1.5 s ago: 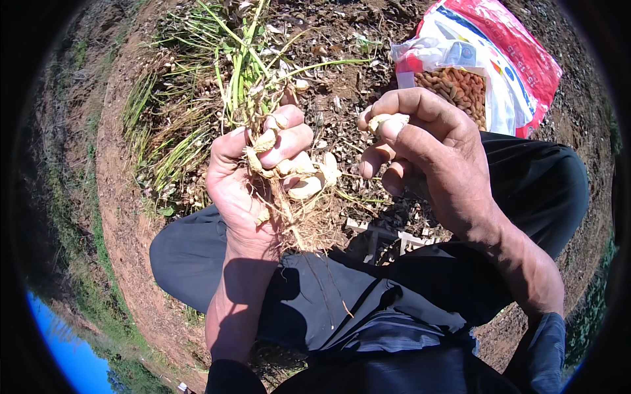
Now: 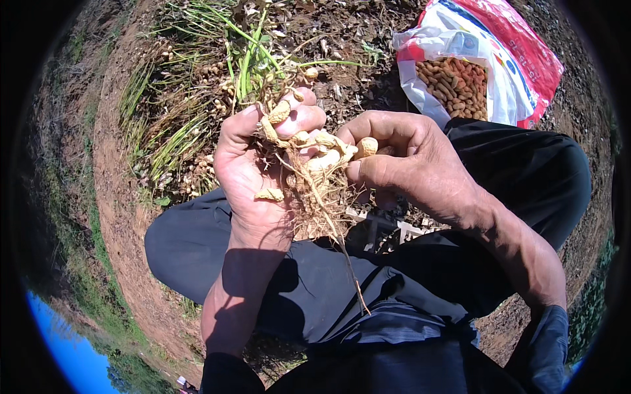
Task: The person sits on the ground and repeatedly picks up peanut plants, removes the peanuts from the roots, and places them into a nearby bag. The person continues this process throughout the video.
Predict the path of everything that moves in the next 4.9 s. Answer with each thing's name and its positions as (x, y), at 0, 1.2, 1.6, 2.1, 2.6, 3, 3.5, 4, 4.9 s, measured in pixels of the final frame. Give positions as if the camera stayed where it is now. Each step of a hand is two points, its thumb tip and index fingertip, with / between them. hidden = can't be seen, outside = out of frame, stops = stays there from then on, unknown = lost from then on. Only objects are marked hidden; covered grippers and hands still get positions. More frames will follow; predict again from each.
peanut plant with long taproot: (271, 123) (239, 129) (250, 121) (259, 123) (272, 125) (271, 121) (280, 102) (268, 100) (259, 109)
handful of peanut pods: (366, 148) (404, 137) hidden hidden hidden hidden hidden hidden hidden
left hand: (239, 105)/(302, 90) (247, 106)/(267, 100) (257, 95)/(274, 92) (283, 94)/(307, 98) (323, 139)/(328, 125) (308, 122)/(323, 119) (280, 98)/(308, 97) (293, 107)/(315, 93) (286, 103)/(289, 117)
right hand: (353, 168)/(340, 155) (386, 131)/(382, 138) (449, 88)/(444, 87) (348, 188)/(331, 155) (339, 162)/(324, 136) (336, 160)/(334, 130) (335, 143)/(326, 138) (348, 130)/(349, 134) (375, 204)/(374, 204)

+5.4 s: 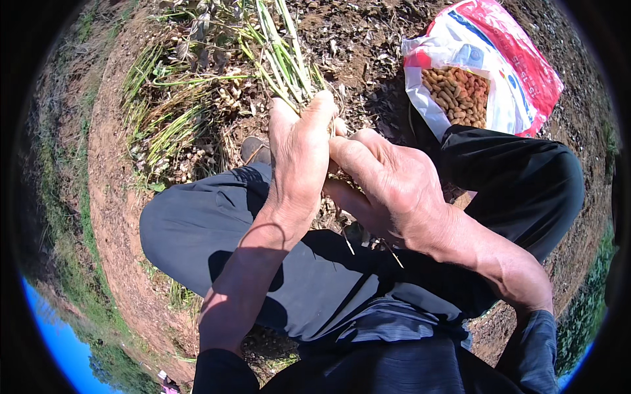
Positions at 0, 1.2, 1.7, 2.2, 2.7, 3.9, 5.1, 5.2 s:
peanut plant with long taproot: (299, 89) (310, 63) (370, 60) (434, 49) (580, 284) hidden hidden hidden
left hand: (327, 95)/(334, 107) (338, 136)/(322, 121) (362, 141)/(347, 121) (381, 163)/(383, 141) (548, 281)/(584, 196) (325, 225)/(326, 202) (208, 113)/(217, 118) (208, 114)/(217, 119)
right hand: (339, 183)/(337, 157) (413, 114)/(415, 111) (447, 96)/(457, 88) (413, 182)/(410, 144) (565, 300)/(574, 270) (530, 219)/(525, 212) (407, 90)/(406, 82) (408, 91)/(408, 82)

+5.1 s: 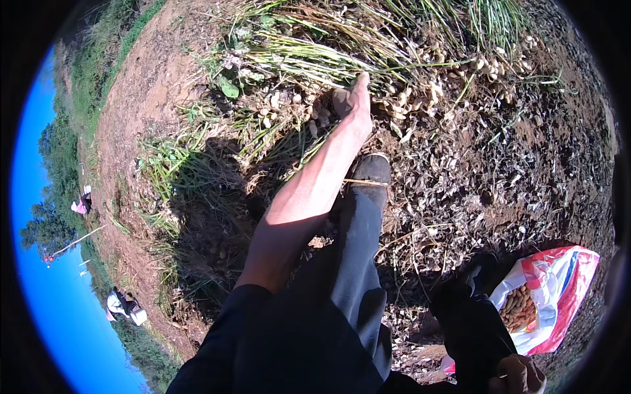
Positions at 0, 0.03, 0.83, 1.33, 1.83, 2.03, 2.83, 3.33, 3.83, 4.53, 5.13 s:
peanut plant bunch with many pods: (330, 67) (331, 70) (420, 134) (420, 134) (416, 150) (430, 152) (408, 158) (454, 153) (588, 238) hidden (553, 356)
left hand: (364, 80)/(363, 90) (364, 81)/(362, 91) (432, 192)/(419, 202) (420, 152)/(449, 132) (420, 162)/(441, 136) (435, 163)/(449, 141) (414, 155)/(428, 142) (436, 164)/(471, 148) (573, 256)/(595, 263) unknown
right hand: (511, 353)/(517, 343) (511, 353)/(517, 343) outside/(520, 387) (489, 253)/(483, 252) (478, 255)/(475, 254) (479, 254)/(475, 254) (478, 255)/(473, 255) (516, 266)/(528, 254) (532, 328)/(561, 259) outside/(489, 369) (494, 392)/(511, 369)

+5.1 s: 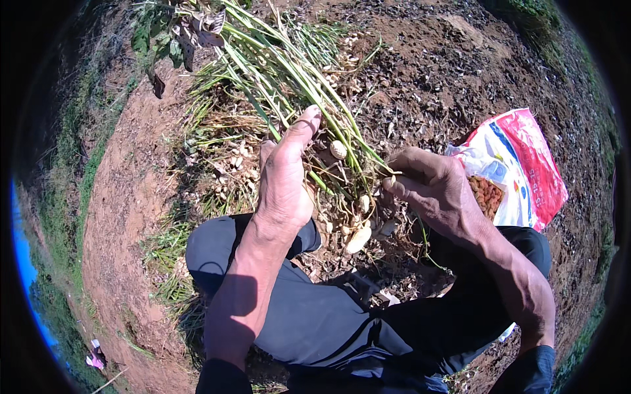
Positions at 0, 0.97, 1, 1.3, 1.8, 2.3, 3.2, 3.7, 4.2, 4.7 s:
peanut plant bunch with many pods: (311, 118) (290, 127) (287, 124) (295, 127) (375, 159) (377, 162) (361, 139) (367, 132) (330, 128) (322, 137)
thin loose green stem: (373, 158) (418, 132) (421, 127) (431, 148) hidden hidden hidden hidden hidden hidden
left hand: (311, 116)/(325, 109) (272, 106)/(291, 106) (269, 107)/(288, 107) (300, 113)/(296, 110) (381, 144)/(389, 140) (381, 156)/(394, 152) (365, 119)/(378, 135) (420, 170)/(414, 175) (365, 146)/(380, 146) (332, 127)/(352, 115)
right hand: (390, 183)/(390, 168) (455, 161)/(453, 160) (459, 159)/(456, 158) (476, 155)/(467, 139) (420, 180)/(407, 163) (410, 155)/(411, 116) (377, 213)/(391, 175) (394, 198)/(407, 175) (411, 188)/(404, 160) (404, 214)/(396, 176)

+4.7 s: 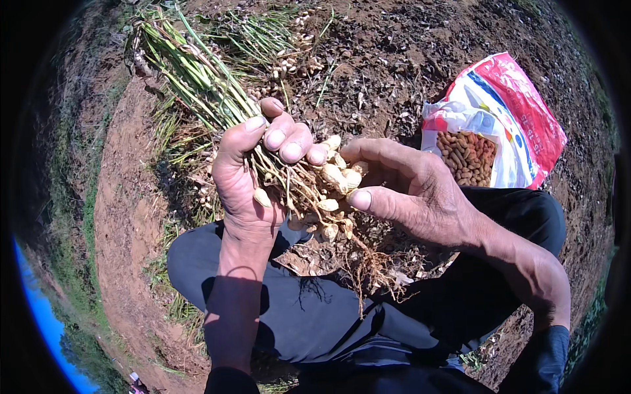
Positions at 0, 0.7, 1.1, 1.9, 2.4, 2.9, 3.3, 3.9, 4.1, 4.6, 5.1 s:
peanut plant bunch with many pods: (251, 133) (275, 141) (264, 146) (299, 159) (277, 171) (265, 172) (281, 175) (283, 172) (285, 173) (291, 184) (279, 186)
handful of peanut pods: hidden hidden hidden hidden (419, 179) (391, 201) (390, 207) (372, 221) (375, 215) (383, 209) (391, 202)
left hand: (249, 121)/(269, 101) (280, 112)/(295, 113) (269, 119)/(276, 128) (305, 134)/(327, 140) (280, 141)/(299, 157) (243, 147)/(276, 141) (277, 157)/(301, 150) (277, 152)/(301, 147) (272, 146)/(302, 143) (266, 157)/(298, 169) (237, 171)/(280, 173)
right hand: (356, 200)/(347, 155) (359, 202)/(371, 183) (421, 105)/(406, 109) (362, 198)/(378, 217) (402, 147)/(396, 165) (392, 191)/(366, 184) (353, 228)/(357, 204) (354, 236)/(356, 218) (350, 230)/(353, 216) (403, 161)/(395, 181) (373, 177)/(373, 198)

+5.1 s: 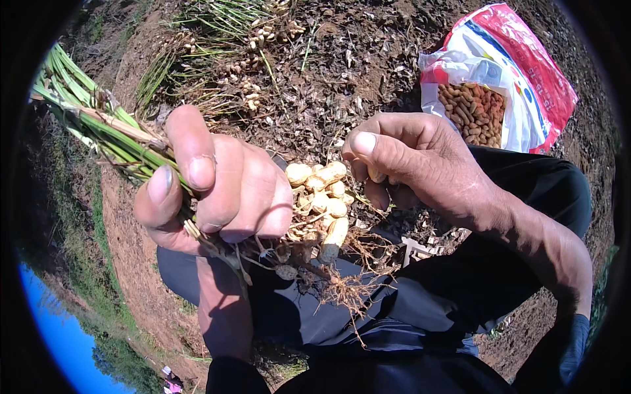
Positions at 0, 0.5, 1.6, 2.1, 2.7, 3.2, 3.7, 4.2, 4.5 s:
peanut plant bunch with many pods: (197, 187) (213, 195) (241, 182) (218, 193) (219, 201) (219, 191) (230, 192) (263, 194) (270, 197)
handful of peanut pods: (380, 174) hidden (367, 203) (406, 174) (359, 192) hidden hidden hidden hidden
left hand: (144, 181)/(194, 171) (174, 175)/(218, 183) (203, 157)/(246, 163) (172, 173)/(211, 183) (173, 193)/(206, 195) (177, 158)/(210, 177) (189, 195)/(220, 197) (234, 193)/(269, 200) (244, 175)/(279, 190)
right hand: (351, 145)/(357, 169) (337, 165)/(335, 182) (340, 240)/(330, 218) (390, 202)/(384, 177) (330, 225)/(326, 214) (389, 159)/(401, 152) (456, 102)/(453, 92) (356, 238)/(349, 203) (359, 218)/(357, 201)

